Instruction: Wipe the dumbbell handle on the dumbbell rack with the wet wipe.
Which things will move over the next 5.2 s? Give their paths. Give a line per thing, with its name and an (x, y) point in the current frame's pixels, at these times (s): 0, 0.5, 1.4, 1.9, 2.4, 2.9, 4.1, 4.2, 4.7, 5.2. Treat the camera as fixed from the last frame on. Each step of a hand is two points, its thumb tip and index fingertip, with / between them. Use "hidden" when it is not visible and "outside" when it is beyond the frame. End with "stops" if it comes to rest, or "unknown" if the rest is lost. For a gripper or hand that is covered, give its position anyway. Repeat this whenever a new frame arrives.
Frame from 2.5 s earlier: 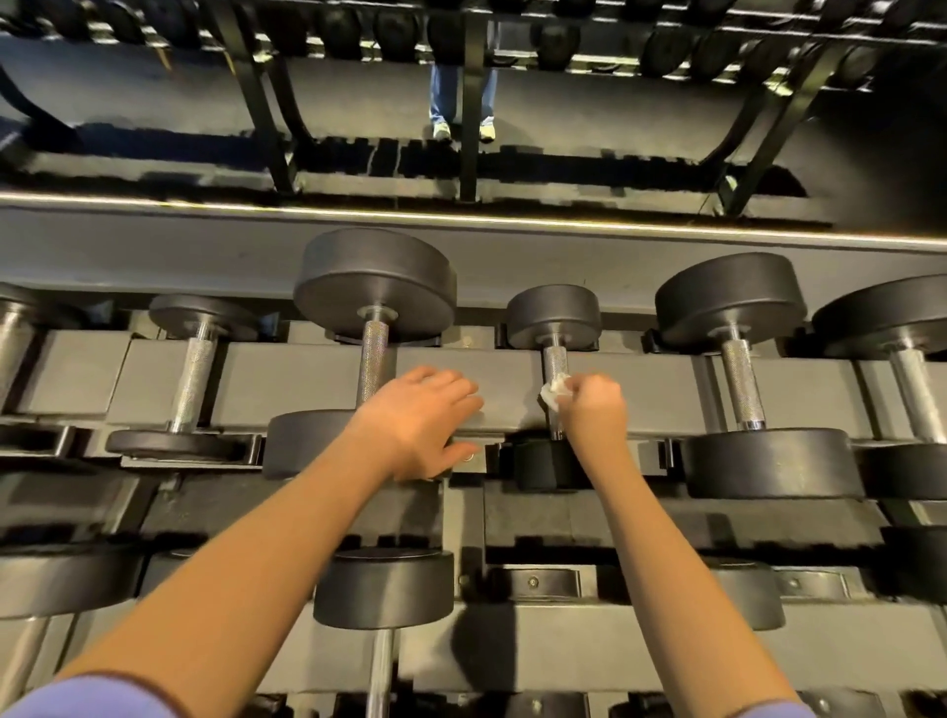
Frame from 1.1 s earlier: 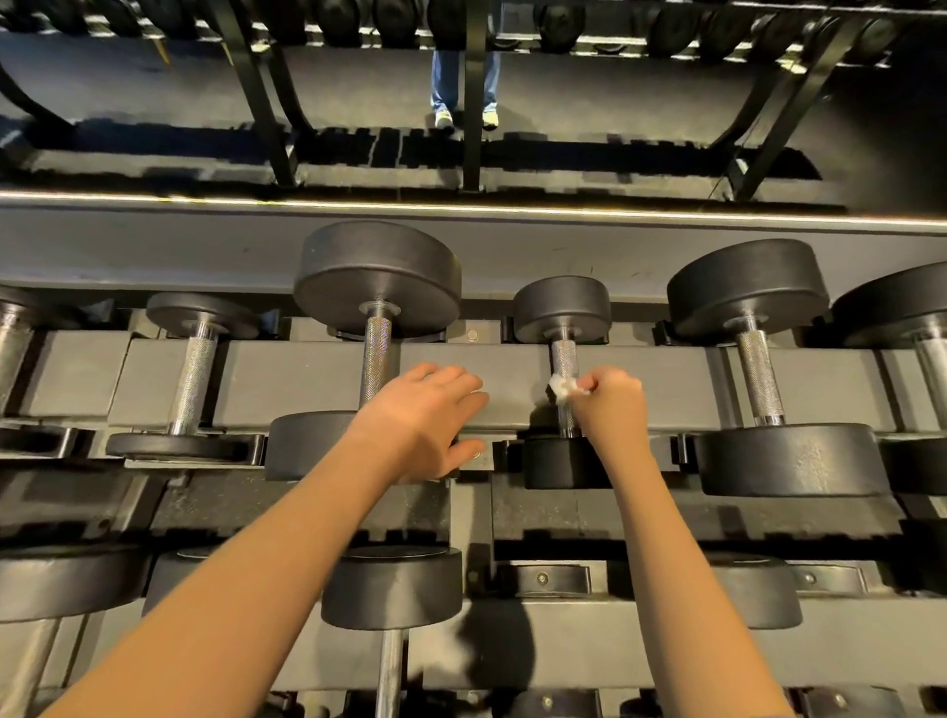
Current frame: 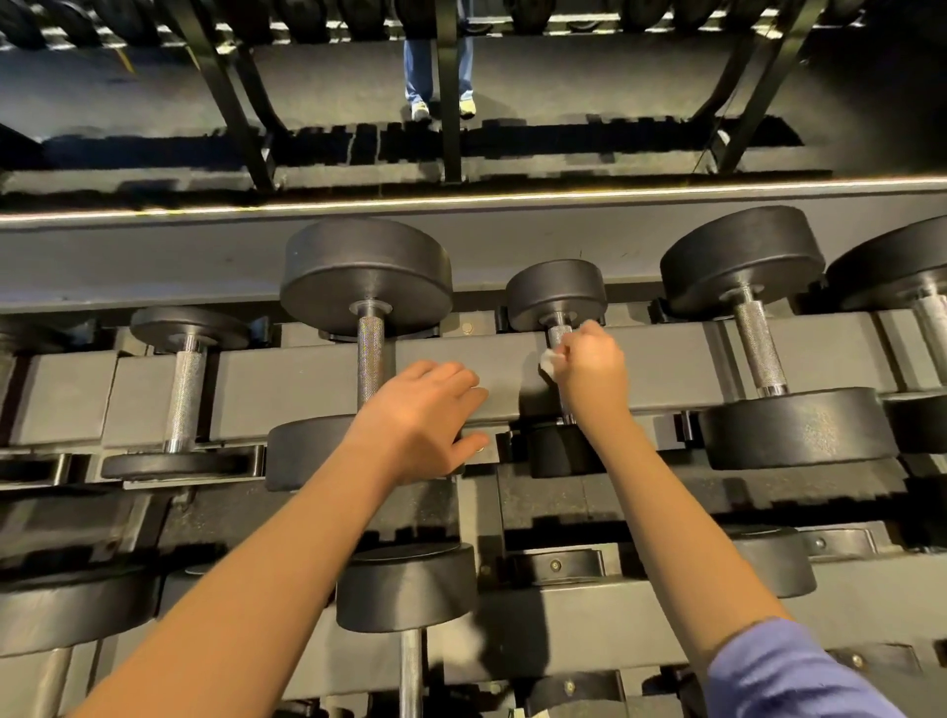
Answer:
white wet wipe: (550, 363) (547, 361) (555, 379) (561, 354) (570, 372) (584, 389) (750, 336) (748, 321) (753, 330) (755, 336)
left hand: (494, 429)/(494, 382) (494, 427)/(488, 384) (492, 427)/(484, 387) (492, 428)/(486, 386) (489, 427)/(469, 389) (492, 419)/(478, 383) (669, 401)/(650, 371) (669, 400)/(650, 369) (663, 400)/(646, 371) (660, 403)/(645, 377)
right hand: (564, 351)/(564, 350) (565, 349)/(566, 346) (573, 362)/(575, 371) (576, 347)/(574, 355) (589, 369)/(583, 373) (601, 388)/(600, 395) (783, 332)/(777, 342) (780, 312)/(769, 314) (785, 322)/(774, 328) (766, 338)/(771, 342)

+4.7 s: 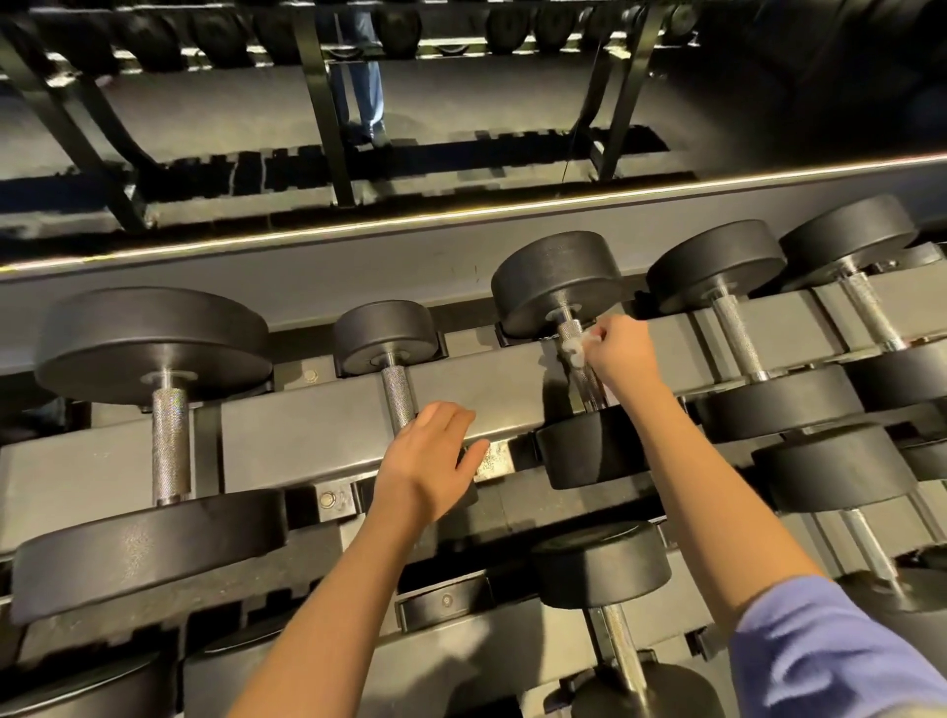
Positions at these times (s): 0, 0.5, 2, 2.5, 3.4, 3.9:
white wet wipe: (574, 348) (577, 353) (575, 348) (584, 377) (562, 343) (566, 347)
left hand: (483, 434)/(474, 404) (482, 437)/(474, 409) (482, 440)/(471, 423) (480, 437)/(470, 423) (479, 437)/(470, 421) (478, 434)/(471, 414)
right hand: (598, 338)/(593, 344) (586, 355)/(591, 358) (587, 341)/(597, 356) (594, 362)/(593, 367) (571, 334)/(568, 321) (573, 350)/(575, 336)

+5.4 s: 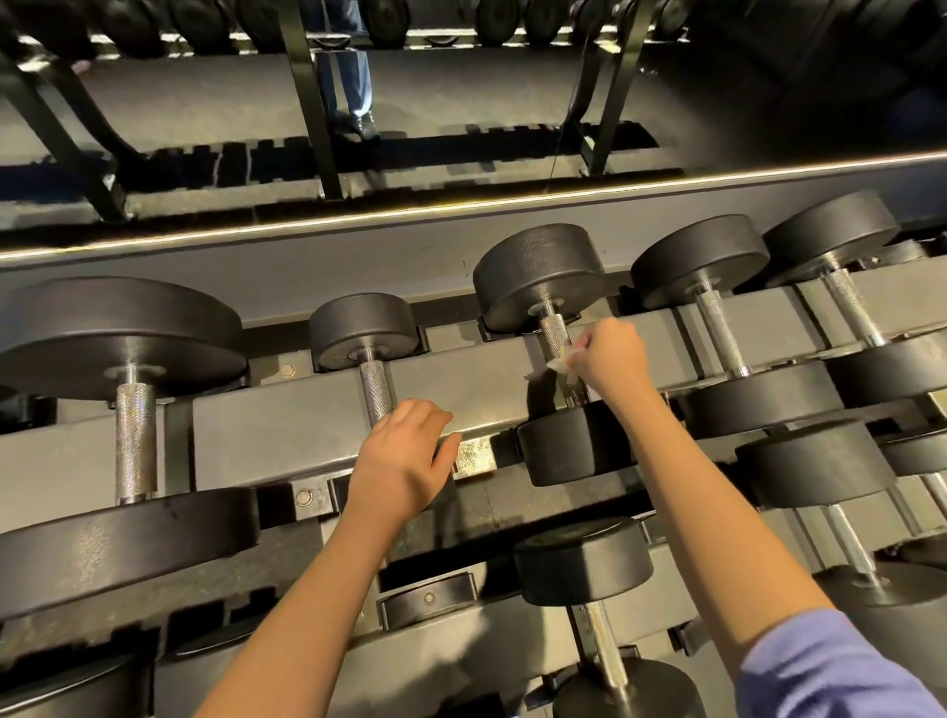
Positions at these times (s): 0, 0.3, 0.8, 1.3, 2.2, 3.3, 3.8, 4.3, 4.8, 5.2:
white wet wipe: (564, 361) (551, 334) (557, 370) (623, 470) (604, 628) (614, 646) (613, 644) (604, 635) (599, 634) (600, 620)
left hand: (456, 433)/(448, 419) (453, 431)/(445, 425) (459, 435)/(447, 430) (512, 523)/(511, 504) (572, 624)/(582, 585) (609, 644)/(602, 631) (600, 638)/(613, 630) (586, 640)/(595, 631) (585, 634)/(598, 632) (603, 628)/(594, 616)
right hand: (573, 353)/(583, 354) (569, 322)/(563, 318) (579, 359)/(574, 362) (636, 463)/(631, 451) (619, 634)/(610, 627) (654, 661)/(637, 640) (658, 696)/(664, 654) (660, 699)/(657, 663) (661, 700)/(653, 669) (661, 701)/(652, 674)

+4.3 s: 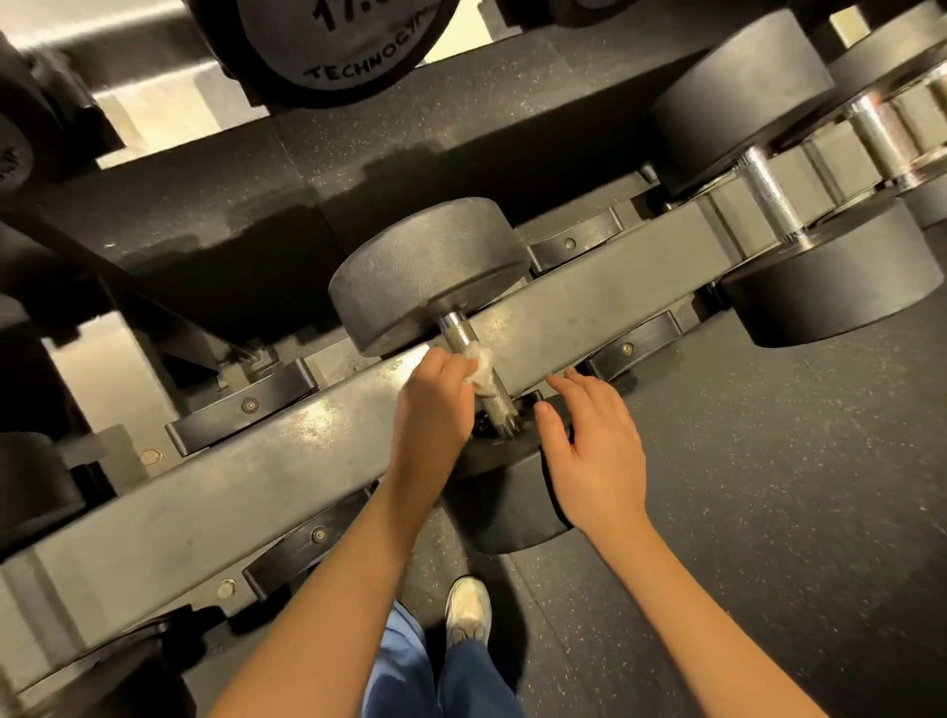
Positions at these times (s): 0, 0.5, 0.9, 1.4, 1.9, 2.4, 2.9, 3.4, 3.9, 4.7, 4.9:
white wet wipe: (479, 369) (469, 366) (467, 349) (464, 340) (467, 337) (505, 383) (513, 390) (478, 357) (465, 343) (523, 353) (576, 252)
left hand: (456, 381)/(467, 368) (450, 370)/(469, 365) (472, 356)/(460, 347) (456, 337)/(461, 333) (462, 347)/(473, 343) (472, 391)/(491, 381) (475, 396)/(496, 393) (460, 355)/(474, 343) (446, 347)/(456, 336) (514, 349)/(514, 346) (555, 263)/(558, 258)
right hand: (545, 401)/(546, 374) (547, 402)/(542, 384) (548, 404)/(542, 388) (549, 405)/(542, 392) (551, 403)/(547, 381) (559, 397)/(556, 375) (558, 396)/(554, 382) (557, 398)/(555, 383) (559, 399)/(553, 384) (567, 384)/(565, 362) (639, 281)/(626, 257)

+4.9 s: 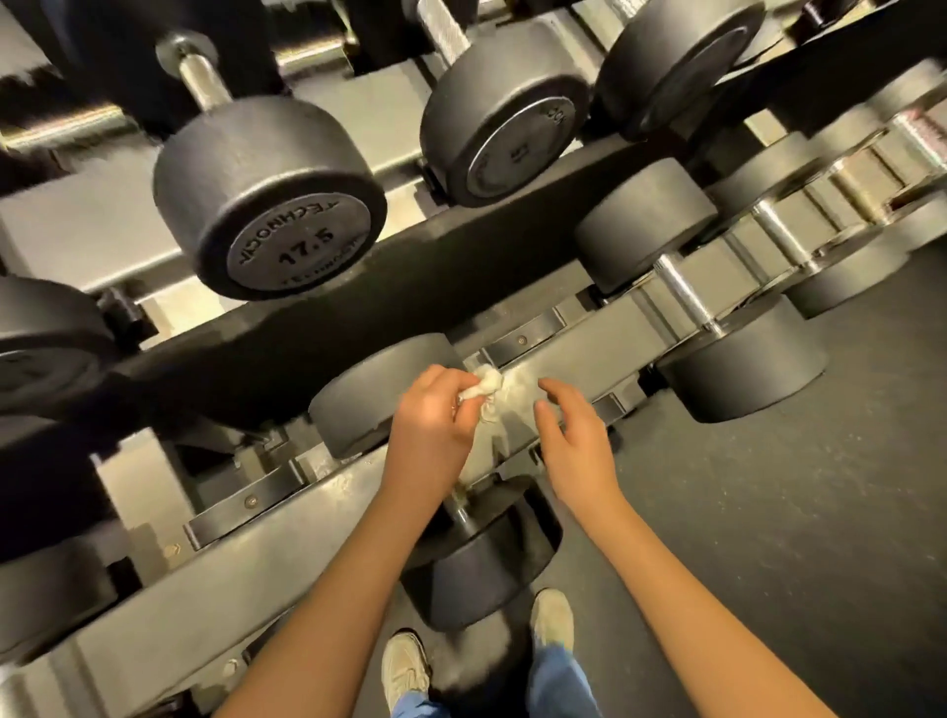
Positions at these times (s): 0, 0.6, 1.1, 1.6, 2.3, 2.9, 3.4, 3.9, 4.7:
white wet wipe: (485, 385) (445, 125) (418, 21) (443, 40) (462, 65) (466, 32) (481, 76) outside (459, 54)
left hand: (469, 395)/(472, 390) (432, 129)/(436, 121) (407, 13)/(410, 20) (430, 44)/(439, 54) (457, 65)/(455, 75) (456, 34)/(457, 32) (475, 65)/(478, 86) (484, 4)/outside outside
right hand: (539, 402)/(533, 379) (499, 92)/(530, 28) (473, 92)/(531, 10) (475, 85)/(529, 8) (474, 81)/(527, 1) (475, 79)/(523, 2) (481, 57)/(525, 20) outside (456, 36)/(469, 54)

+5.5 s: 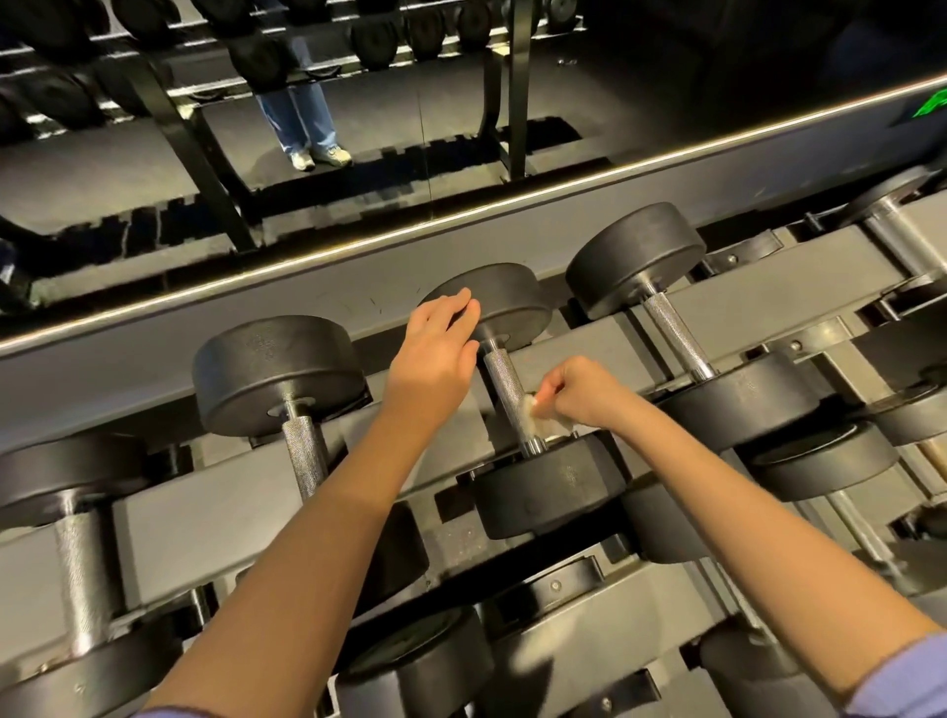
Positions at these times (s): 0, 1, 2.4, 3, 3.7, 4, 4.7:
white wet wipe: (536, 413) (668, 372) (662, 295) (696, 358) (650, 305) (647, 312) (663, 288)
left hand: (470, 333)/(470, 291) (621, 418)/(604, 382) (621, 421)/(592, 395) (614, 421)/(592, 384) stops
right hand: (537, 407)/(536, 412) (681, 361)/(675, 353) (674, 290)/(672, 301) (702, 359)/(706, 353) (660, 291)/(657, 296) (657, 297)/(660, 312) (674, 278)/(667, 283)

